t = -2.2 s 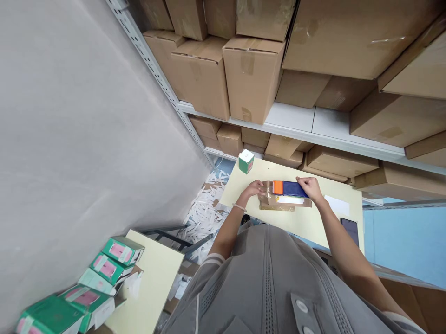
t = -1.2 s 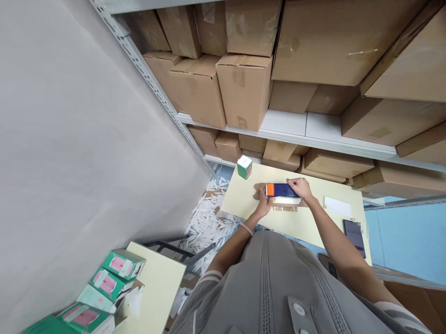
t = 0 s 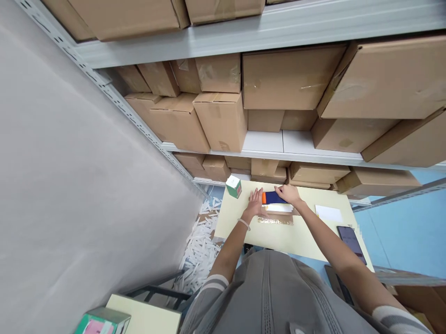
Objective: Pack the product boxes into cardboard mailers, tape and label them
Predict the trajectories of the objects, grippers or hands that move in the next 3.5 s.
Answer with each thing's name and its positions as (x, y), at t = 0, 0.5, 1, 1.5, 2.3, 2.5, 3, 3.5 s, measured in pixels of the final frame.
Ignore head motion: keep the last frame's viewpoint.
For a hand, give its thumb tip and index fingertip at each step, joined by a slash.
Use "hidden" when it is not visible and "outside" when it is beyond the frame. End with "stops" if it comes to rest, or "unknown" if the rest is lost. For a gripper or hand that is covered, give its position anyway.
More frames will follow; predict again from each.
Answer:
blue and orange tape dispenser: (273, 198) (284, 196) (319, 202) (326, 207) (315, 209) (310, 205) (319, 213) (318, 231)
left hand: (273, 216)/(264, 188) (265, 216)/(265, 191) (264, 218)/(264, 193) (261, 218)/(262, 193) (263, 219)/(264, 192) stops
right hand: (275, 187)/(279, 196) (289, 188)/(294, 199) (321, 194)/(327, 203) (333, 198)/(338, 210) (314, 201)/(319, 208) (305, 197)/(309, 202) (313, 204)/(316, 207) (320, 223)/(321, 228)

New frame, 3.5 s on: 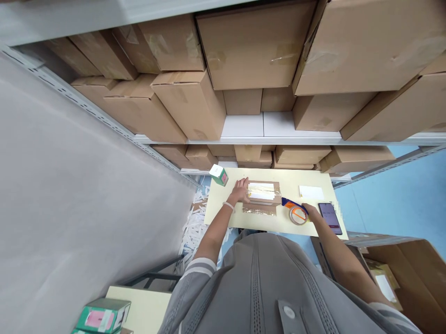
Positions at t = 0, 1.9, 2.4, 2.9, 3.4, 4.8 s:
brown cardboard mailer box: (262, 195) (260, 193) (269, 185) (260, 196) (255, 198) (253, 198)
left hand: (249, 205)/(248, 178) (249, 188)/(246, 188) (227, 178)/(240, 179) (233, 185)/(240, 186) (239, 194)/(235, 193) (245, 212)/(239, 186)
right hand: (300, 203)/(302, 208) (270, 186)/(275, 192) (310, 190)/(297, 194) (288, 190)/(284, 191) (264, 199)/(271, 193) (262, 206)/(263, 186)

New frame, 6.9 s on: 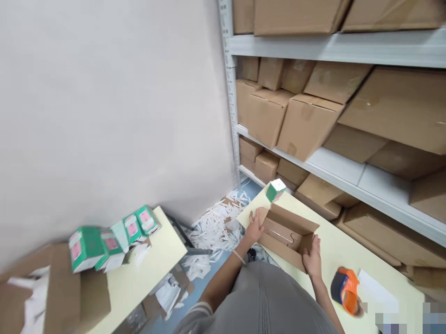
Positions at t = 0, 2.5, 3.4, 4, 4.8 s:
brown cardboard mailer box: (286, 236) (139, 281) (138, 283) (132, 287) (131, 290)
handful of white paper strips: hidden (30, 323) outside (132, 287) (132, 286)
left hand: (262, 227)/(256, 210) (62, 309)/(48, 304) outside (123, 296)/(114, 280) (130, 304)/(113, 291)
right hand: (305, 248)/(317, 235) (156, 272)/(156, 248) (157, 272)/(157, 248) (156, 275)/(154, 249) (158, 274)/(153, 251)

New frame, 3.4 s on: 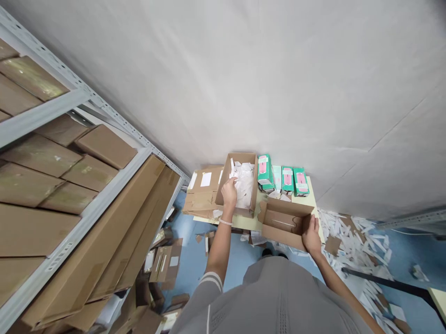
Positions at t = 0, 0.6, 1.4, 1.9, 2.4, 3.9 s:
brown cardboard mailer box: (285, 224) (289, 225) (284, 226) (302, 249) outside outside
handful of white paper strips: (233, 176) (289, 225) (285, 223) (305, 240) outside outside
left hand: (233, 184)/(237, 179) (286, 226)/(286, 210) (280, 233)/(274, 214) (295, 251)/(293, 226) outside outside
right hand: (306, 234)/(314, 216) (306, 236)/(314, 215) (307, 236)/(313, 217) (335, 264)/(345, 248) outside unknown

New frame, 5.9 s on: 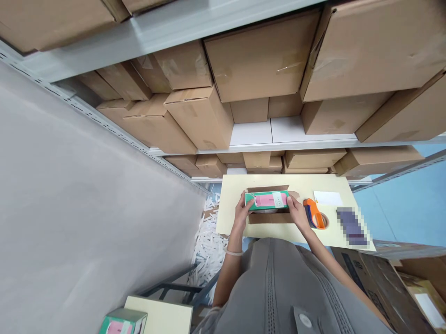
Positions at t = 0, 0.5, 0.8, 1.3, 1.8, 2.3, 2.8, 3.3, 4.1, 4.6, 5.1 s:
green and pink product box: (268, 200) (270, 201) (267, 203) (262, 207) (262, 207) (262, 207) (262, 207) (262, 207) (262, 207) hidden hidden
left hand: (252, 200)/(244, 192) (256, 202)/(255, 199) (254, 205)/(253, 199) (249, 204)/(247, 193) (238, 204)/(239, 198) (264, 224)/(255, 201) (255, 212)/(254, 200) (247, 201)/(248, 186) (251, 202)/(251, 188) (252, 203)/(247, 189) (269, 214)/(269, 200)
right hand: (289, 198)/(284, 194) (289, 200)/(286, 192) (286, 203)/(284, 195) (295, 200)/(297, 191) unknown

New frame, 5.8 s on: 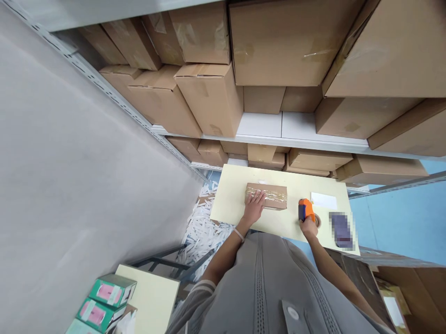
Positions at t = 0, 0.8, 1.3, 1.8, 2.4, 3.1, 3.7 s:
blue and orange tape dispenser: (297, 202) (283, 187) (277, 195) (277, 196) (272, 193) (268, 193) (268, 194)
left hand: (263, 207)/(267, 195) (263, 206)/(266, 195) (261, 193)/(264, 189) (266, 192)/(265, 191) (243, 188)/(240, 187) (246, 190)/(245, 190) (240, 191)/(238, 188)

